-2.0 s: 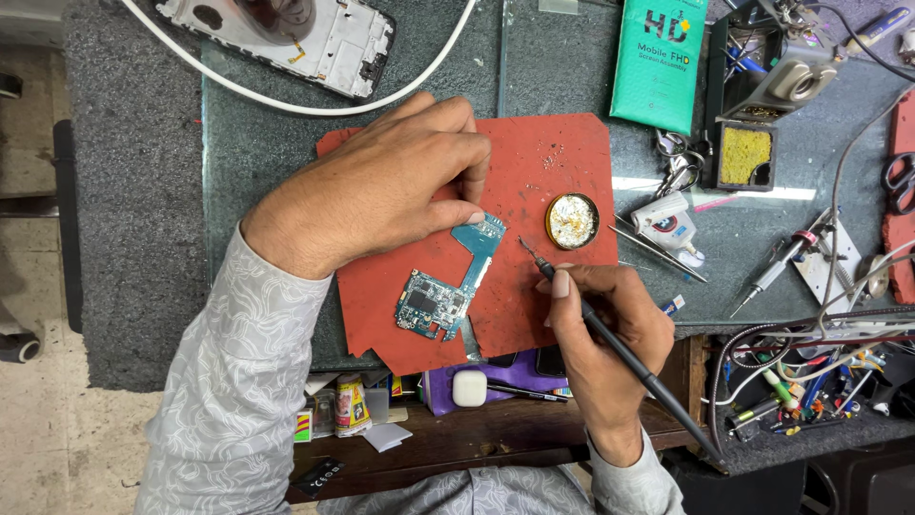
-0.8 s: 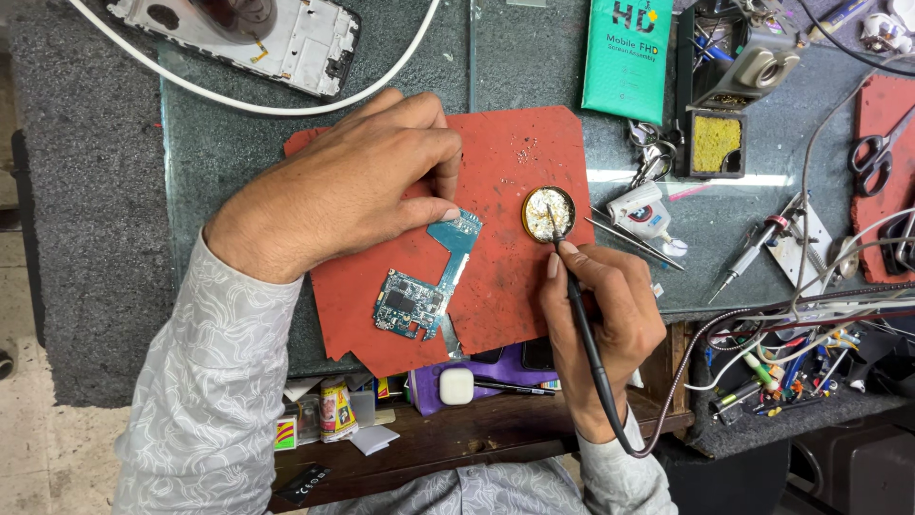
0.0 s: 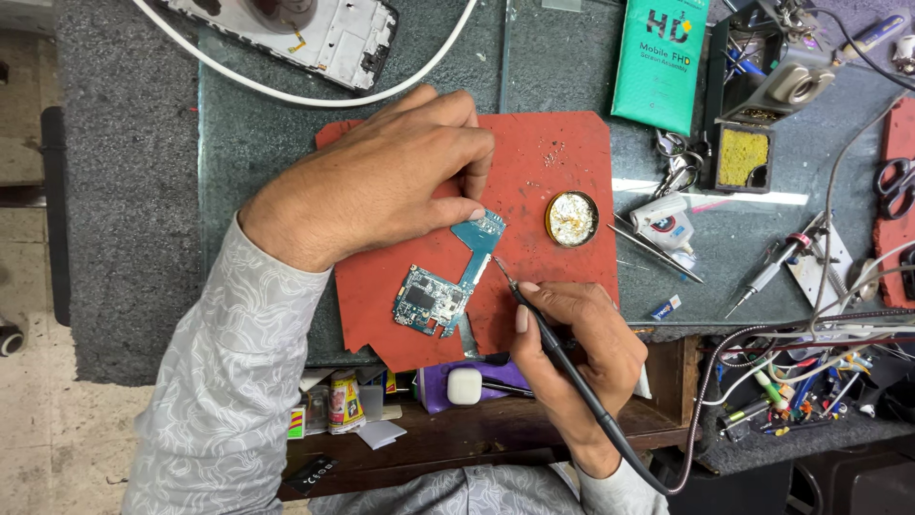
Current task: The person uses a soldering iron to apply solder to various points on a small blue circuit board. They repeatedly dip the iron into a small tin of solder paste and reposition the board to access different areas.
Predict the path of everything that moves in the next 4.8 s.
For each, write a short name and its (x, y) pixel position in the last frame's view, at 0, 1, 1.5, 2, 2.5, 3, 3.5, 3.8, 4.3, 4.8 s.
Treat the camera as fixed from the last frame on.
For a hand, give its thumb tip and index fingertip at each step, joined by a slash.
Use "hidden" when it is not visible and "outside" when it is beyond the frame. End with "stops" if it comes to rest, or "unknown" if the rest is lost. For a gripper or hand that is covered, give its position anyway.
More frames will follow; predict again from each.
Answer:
black soldering iron: (560, 358) (550, 365) (550, 369) (553, 355) (549, 361) (548, 368) (551, 373) (566, 354) (559, 352) (555, 358)
right hand: (523, 308)/(534, 292) (513, 315)/(518, 294) (513, 323)/(515, 302) (512, 305)/(520, 283) (510, 313)/(516, 294) (508, 322)/(513, 302) (511, 329)/(518, 309) (524, 303)/(533, 284) (518, 304)/(525, 281) (517, 312)/(522, 293)

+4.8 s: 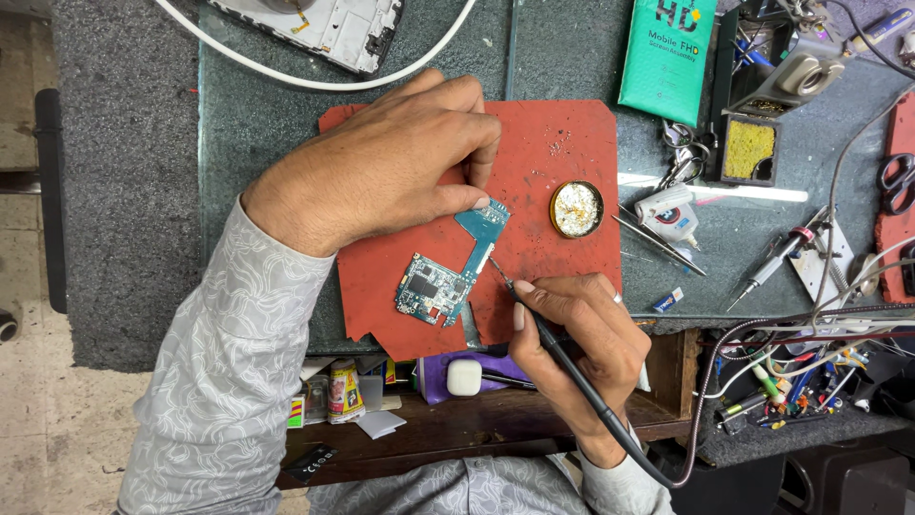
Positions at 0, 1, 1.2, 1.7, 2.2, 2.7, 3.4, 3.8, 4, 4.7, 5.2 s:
black soldering iron: (559, 358) (563, 354) (558, 360) (564, 353) (559, 366) (576, 363) (570, 373) (574, 368) (570, 375) (590, 370) (642, 334)
left hand: (483, 206)/(460, 183) (482, 206)/(461, 184) (483, 206)/(459, 183) (482, 207)/(461, 182) (484, 206)/(462, 183) (483, 207)/(462, 184) (482, 206)/(461, 183) (483, 206)/(462, 183) (482, 205)/(461, 183) (483, 206)/(461, 183) (483, 199)/(486, 172)
right hand: (521, 311)/(526, 291) (524, 306)/(528, 285) (520, 314)/(525, 294) (521, 302)/(530, 285) (516, 321)/(518, 301) (524, 312)/(533, 296) (518, 327)/(522, 306) (524, 317)/(527, 298) (519, 324)/(522, 304) (530, 323)/(532, 305) (628, 301)/(604, 294)

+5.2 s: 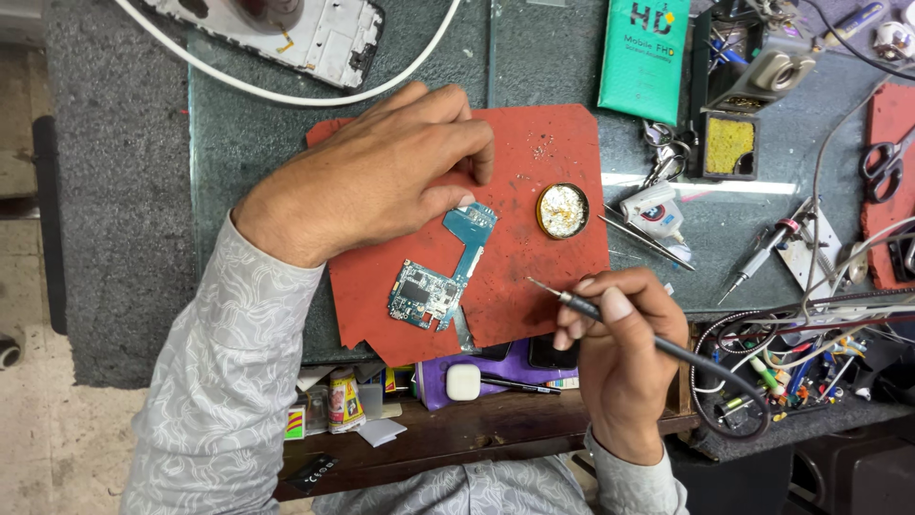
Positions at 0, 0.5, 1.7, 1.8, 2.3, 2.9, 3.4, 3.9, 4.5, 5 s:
small blue circuit board: (437, 285) (450, 293) (472, 320) (499, 296) (462, 224) (467, 227) (447, 226) stops
black soldering iron: (629, 329) (641, 331) (634, 312) (635, 310) (616, 302) (570, 348) (559, 350) (549, 340) stops
left hand: (467, 204)/(467, 178) (471, 258)/(480, 205) (459, 249)/(453, 231) (446, 223)/(443, 203) (374, 256)/(346, 212) (457, 285)/(430, 195) (468, 272)/(417, 222) (467, 271)/(434, 199) stops
right hand: (615, 297)/(591, 291) (630, 300)/(602, 293) (583, 242)/(596, 226) (584, 240)/(599, 225) (575, 240)/(588, 228) (536, 302)/(546, 283) (523, 299)/(534, 283) (510, 294)/(524, 273) (509, 291)/(519, 274) (508, 294)/(517, 275)

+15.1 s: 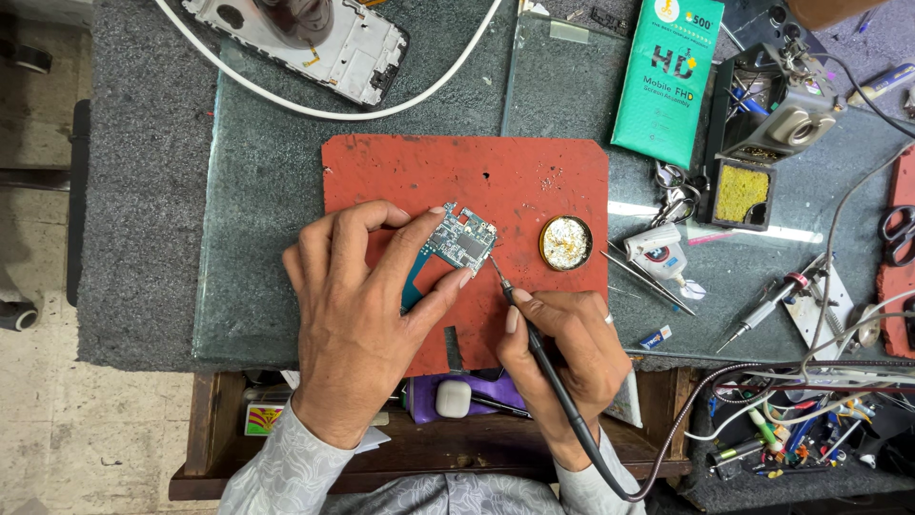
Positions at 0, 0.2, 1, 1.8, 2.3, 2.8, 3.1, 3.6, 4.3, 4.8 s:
black soldering iron: (548, 369) (541, 368) (542, 372) (554, 375) (546, 371) (549, 368) (548, 372) (587, 369) (571, 378) (583, 377)
left hand: (465, 288)/(435, 218) (464, 285)/(436, 218) (464, 286)/(435, 218) (465, 287)/(434, 220) (466, 288)/(437, 218) (464, 286)/(433, 217) (464, 285)/(435, 211) (465, 278)/(448, 203) (479, 272)/(454, 199) (478, 268)/(457, 195)
right hand: (511, 310)/(522, 297) (511, 309)/(520, 296) (508, 313)/(517, 303) (513, 313)/(524, 302) (509, 309)/(518, 299) (514, 307)/(524, 294) (513, 313)/(523, 302) (550, 300)/(559, 295) (539, 307)/(550, 299) (553, 301)/(564, 310)

